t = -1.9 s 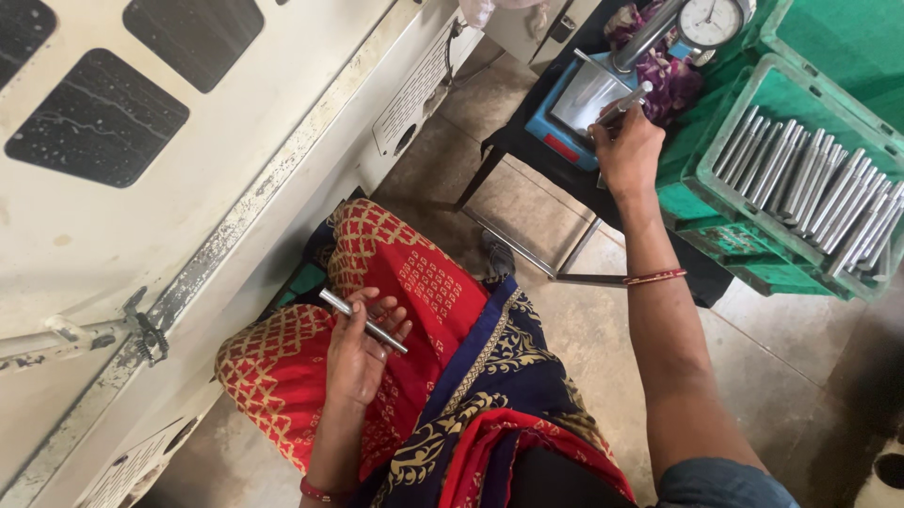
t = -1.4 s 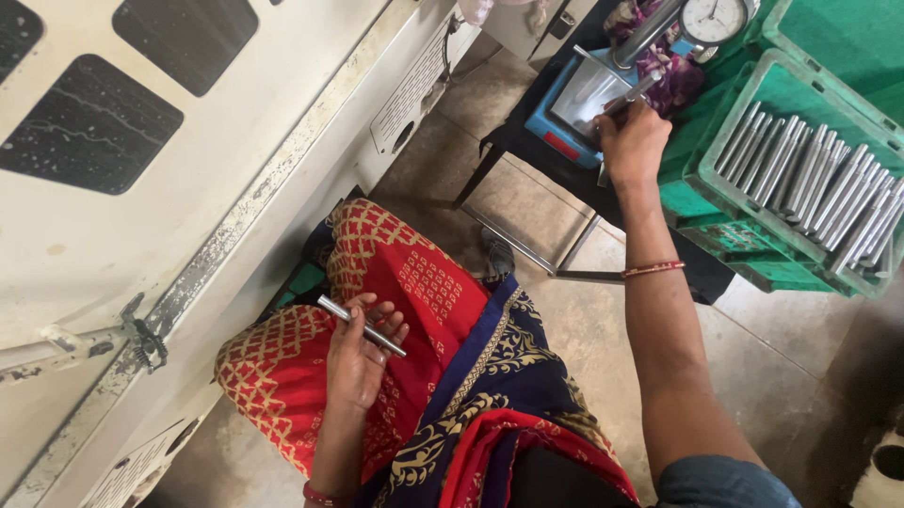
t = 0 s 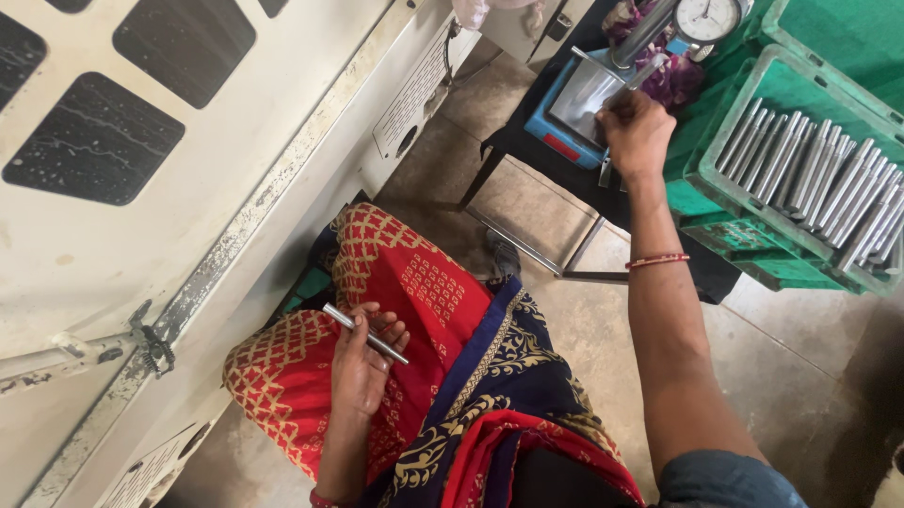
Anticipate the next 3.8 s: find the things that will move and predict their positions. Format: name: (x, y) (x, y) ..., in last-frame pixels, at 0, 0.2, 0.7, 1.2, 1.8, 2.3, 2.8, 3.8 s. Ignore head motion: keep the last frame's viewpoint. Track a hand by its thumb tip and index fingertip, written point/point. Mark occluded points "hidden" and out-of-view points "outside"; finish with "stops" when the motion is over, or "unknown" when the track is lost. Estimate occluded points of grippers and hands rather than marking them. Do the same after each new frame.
shiny steel rod: (366, 334) (367, 333) (366, 335) (366, 335) (369, 335) (376, 324) (418, 297) (403, 318)
shiny steel rod: (631, 85) (620, 110) (632, 102) (634, 81) (639, 85) (582, 203) (442, 286) (402, 304)
left hand: (357, 317)/(373, 308) (358, 317)/(374, 308) (358, 317)/(374, 309) (358, 318)/(374, 310) (360, 317)/(376, 309) (360, 311)/(381, 301) (413, 288)/(428, 273) (371, 299)/(388, 274)
right hand: (603, 113)/(612, 107) (595, 131)/(608, 124) (602, 125)/(615, 123) (604, 105)/(618, 98) (607, 102)/(632, 89) (583, 195)/(572, 198) (444, 300)/(437, 287) (407, 318)/(393, 287)

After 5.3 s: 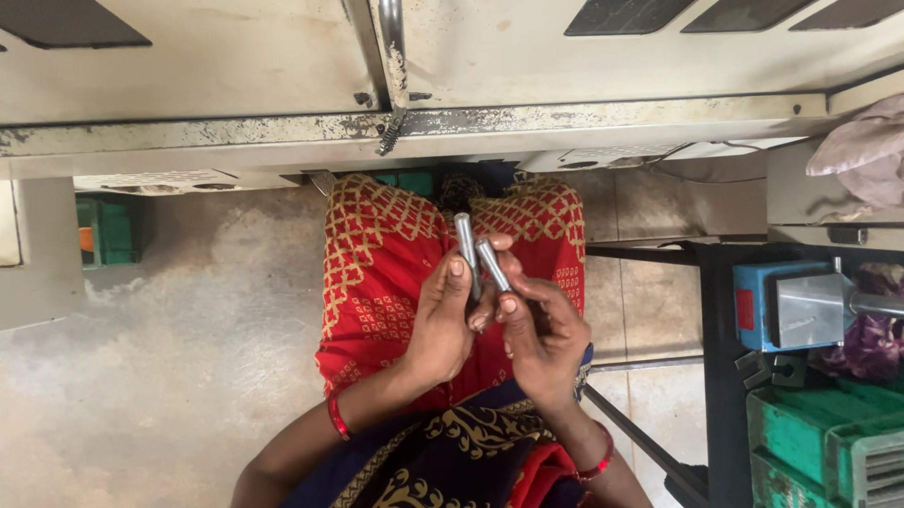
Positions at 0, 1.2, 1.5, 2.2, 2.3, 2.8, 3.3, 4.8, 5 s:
shiny steel rod: (469, 260) (471, 271) (470, 276) (433, 279) (432, 279) (433, 286) (439, 293) (449, 295) (438, 291)
shiny steel rod: (506, 286) (491, 284) (460, 286) (486, 310) (484, 308) (475, 308) (481, 306) (480, 297) (484, 310)
left hand: (455, 258)/(504, 241) (440, 258)/(488, 235) (446, 257)/(489, 246) (396, 242)/(462, 252) (396, 244)/(463, 254) (395, 260)/(459, 280) (405, 260)/(478, 259) (422, 253)/(481, 240) (403, 252)/(472, 246)
right hand: (509, 301)/(513, 278) (492, 292)/(503, 273) (488, 295)/(492, 276) (490, 321)/(492, 286) (489, 323)/(490, 291) (485, 324)/(487, 308) (495, 314)/(488, 295) (478, 302)/(467, 287) (491, 318)/(486, 284)

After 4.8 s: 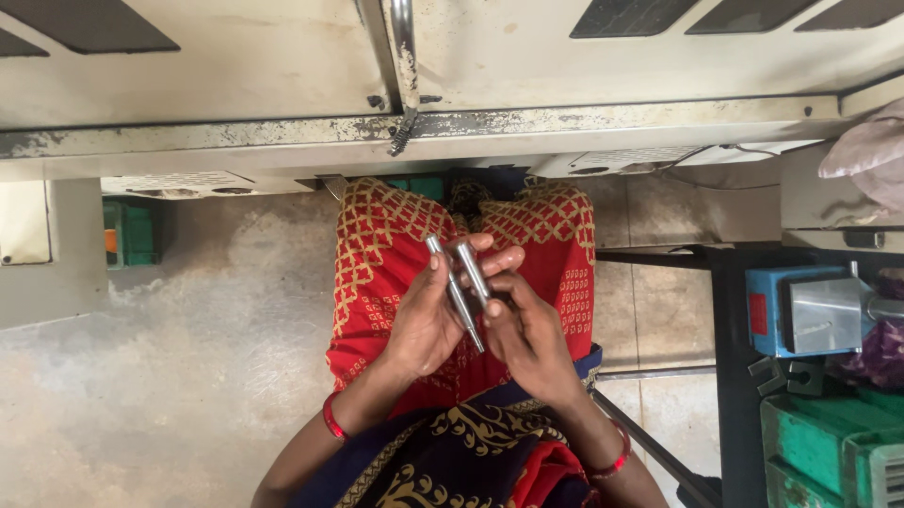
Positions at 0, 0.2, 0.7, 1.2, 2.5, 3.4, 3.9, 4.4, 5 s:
shiny steel rod: (456, 294) (445, 289) (443, 292) (439, 296) (682, 329) (526, 321) (789, 402) outside hidden
shiny steel rod: (486, 296) (491, 309) (490, 312) (478, 313) (687, 338) (543, 320) (802, 407) outside hidden
left hand: (429, 252)/(487, 240) (411, 251)/(478, 245) (407, 260)/(466, 281) (406, 278)/(464, 286) (525, 307)/(537, 287) (566, 335)/(594, 306) (539, 313)/(561, 274) (521, 276)/(526, 242) (513, 294)/(516, 262)
right hand: (484, 301)/(473, 287) (498, 316)/(493, 283) (497, 322)/(496, 302) (486, 318)/(485, 315) (681, 328)/(674, 326) (525, 324)/(527, 318) (591, 355)/(591, 335) outside outside

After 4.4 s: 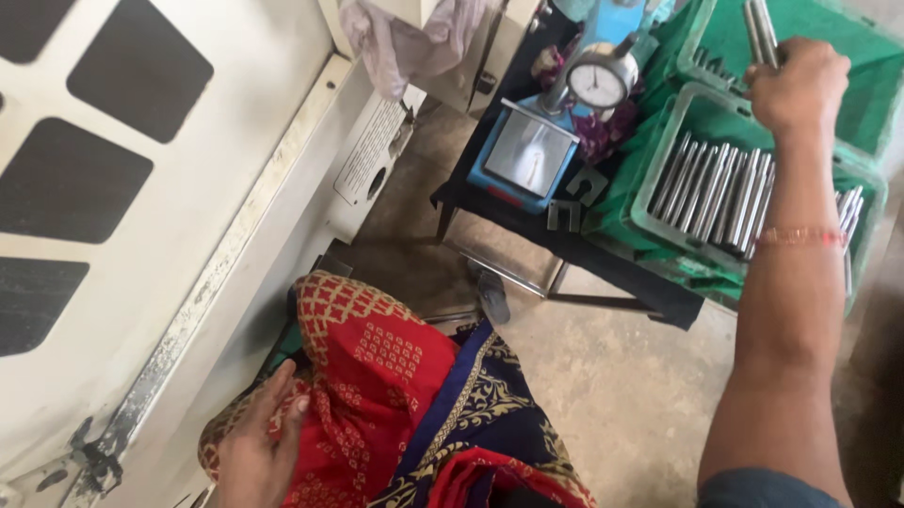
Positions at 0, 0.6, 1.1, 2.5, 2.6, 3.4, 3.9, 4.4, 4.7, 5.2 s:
left hand: (303, 399)/(284, 366) (344, 382)/(326, 353) (330, 400)/(309, 368) (338, 431)/(328, 398) (328, 434)/(341, 399) outside outside outside outside outside
right hand: (756, 77)/(774, 62) (698, 54)/(716, 70) (742, 65)/(743, 66) (493, 257)/(486, 254) (399, 393)/(388, 392) outside outside outside outside outside

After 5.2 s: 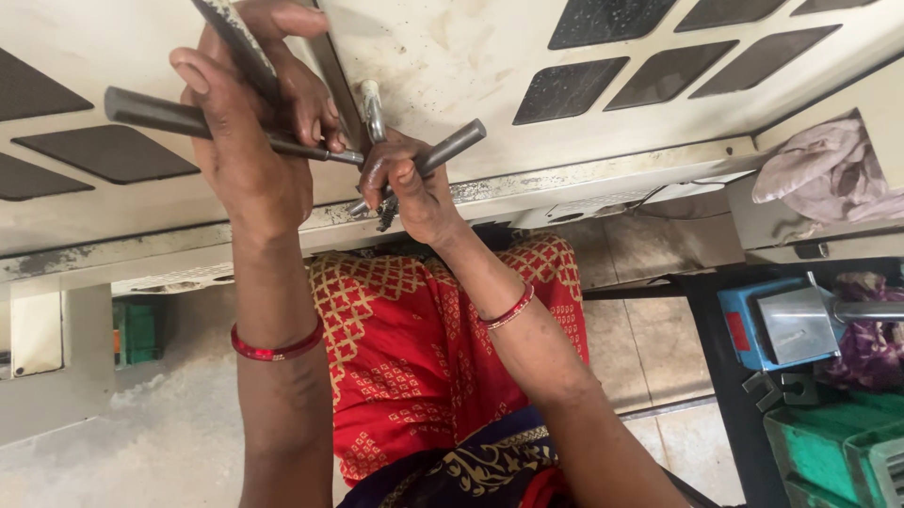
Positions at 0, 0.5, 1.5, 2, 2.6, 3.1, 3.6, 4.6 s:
dark steel rod with machined tip: (233, 130) (241, 142) (244, 145) (246, 145) (250, 148) stops
left hand: (165, 74)/(308, 49) (183, 97)/(297, 49) (191, 108)/(289, 44) (189, 111)/(293, 46) (197, 120)/(293, 42) (197, 119)/(296, 43) (199, 119)/(295, 45) (207, 117)/(298, 42)
right hand: (407, 173)/(376, 199) (405, 177)/(376, 201) (393, 173)/(374, 200) stops

